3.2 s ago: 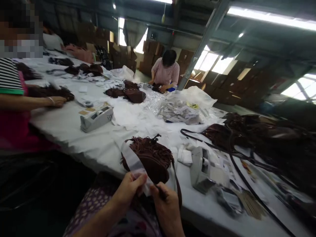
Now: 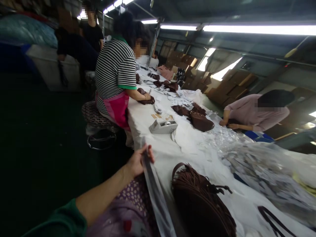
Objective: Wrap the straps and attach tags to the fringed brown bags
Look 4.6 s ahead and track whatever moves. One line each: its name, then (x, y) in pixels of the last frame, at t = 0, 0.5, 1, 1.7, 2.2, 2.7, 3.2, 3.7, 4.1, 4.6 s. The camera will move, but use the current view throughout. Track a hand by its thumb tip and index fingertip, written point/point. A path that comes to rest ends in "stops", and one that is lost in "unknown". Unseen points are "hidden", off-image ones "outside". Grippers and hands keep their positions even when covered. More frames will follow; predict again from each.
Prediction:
translucent plastic strap sleeve: (157, 194) (80, 190) (113, 216) (144, 216) (177, 194) (225, 181) (239, 192) (212, 191) (223, 203) (217, 196)
fringed brown bag with strap: (202, 205) (202, 205) (202, 205) (202, 205) (210, 200) (222, 223) (226, 224) (216, 217) (221, 220) (205, 207)
left hand: (146, 145)/(149, 147) (53, 135)/(58, 135) (112, 195)/(110, 179) (141, 212)/(150, 205) (167, 192)/(181, 183) (211, 180)/(225, 173) (225, 189)/(238, 183) (224, 187)/(203, 191) (237, 207)/(216, 200) (226, 203)/(211, 198)

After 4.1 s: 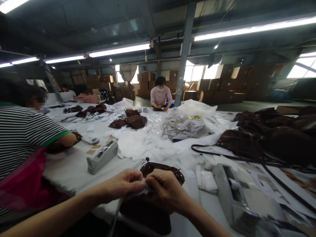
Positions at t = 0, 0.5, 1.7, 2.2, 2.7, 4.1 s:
translucent plastic strap sleeve: (143, 188) (146, 182) (158, 168) (158, 173) (159, 179) (41, 229)
fringed brown bag with strap: (151, 203) (151, 198) (143, 194) (149, 196) (139, 202) (114, 202)
left hand: (147, 183)/(142, 190) (150, 182)/(146, 188) (161, 165)/(155, 166) unknown
right hand: (150, 181)/(148, 189) (163, 187)/(163, 195) (165, 172)/(165, 180) (157, 177)/(157, 170) (163, 181)/(163, 186) (81, 206)/(83, 185)

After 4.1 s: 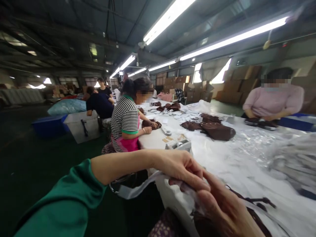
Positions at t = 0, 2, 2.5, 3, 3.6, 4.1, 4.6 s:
translucent plastic strap sleeve: (180, 186) hidden outside outside outside outside outside
fringed brown bag with strap: (232, 217) outside stops

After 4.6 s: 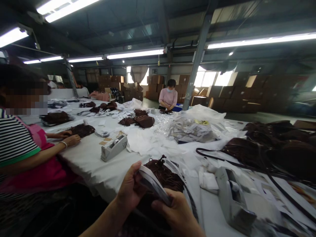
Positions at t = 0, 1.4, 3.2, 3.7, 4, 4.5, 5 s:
translucent plastic strap sleeve: (154, 184) (146, 195) hidden hidden hidden (155, 166) (158, 162)
left hand: (142, 162)/(137, 176) (147, 181)/(145, 190) unknown
right hand: (155, 201)/(158, 205) (149, 197)/(146, 200) unknown

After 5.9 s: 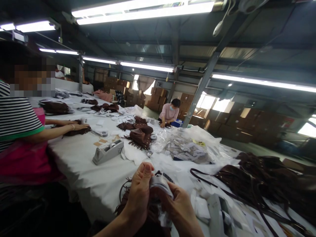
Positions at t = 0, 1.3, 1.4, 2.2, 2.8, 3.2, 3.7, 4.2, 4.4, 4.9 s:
translucent plastic strap sleeve: (160, 186) (143, 174) (142, 170) (154, 185) (155, 188) (157, 192) (160, 192) (145, 162) (152, 164) (167, 165)
left hand: (150, 162)/(151, 168) (141, 155)/(141, 152) (137, 149)/(135, 145) (165, 184)/(162, 176) (143, 159)/(147, 164) (172, 198)/(167, 182) (174, 184)/(169, 174) (145, 139)/(139, 143) (156, 143)/(150, 143) (169, 149)/(165, 148)
right hand: (155, 187)/(153, 183) (160, 196)/(164, 196) (163, 195)/(166, 202) (154, 194)/(153, 189) (154, 202)/(154, 197) (158, 200)/(159, 196) (159, 194)/(159, 191) (161, 192)/(160, 192) (163, 184)/(161, 178) (163, 167)/(163, 169)

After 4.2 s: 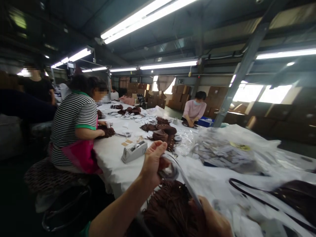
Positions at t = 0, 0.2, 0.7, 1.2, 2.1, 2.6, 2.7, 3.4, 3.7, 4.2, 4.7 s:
translucent plastic strap sleeve: (170, 168) (178, 171) (197, 174) (191, 156) (206, 168) (208, 186) (209, 188) (211, 196) (206, 200) (205, 198) (207, 190)
left hand: (169, 144)/(163, 147) (182, 148)/(175, 148) (199, 156)/(193, 154) (200, 136)/(194, 136) (202, 141)/(195, 146) (228, 201)/(219, 184) (228, 187)/(217, 176) (228, 186)/(213, 178) (220, 189)/(210, 183) (210, 178)/(204, 177) (211, 168)/(207, 170)
right hand: (192, 205)/(190, 205) (194, 196)/(191, 189) (192, 175)/(192, 178) (202, 174)/(200, 176) (209, 176)/(201, 167) (205, 196)/(204, 185) (204, 195)/(204, 186) (200, 198)/(201, 195) (200, 201)/(199, 202) (202, 199)/(199, 199) (206, 186)/(202, 189)

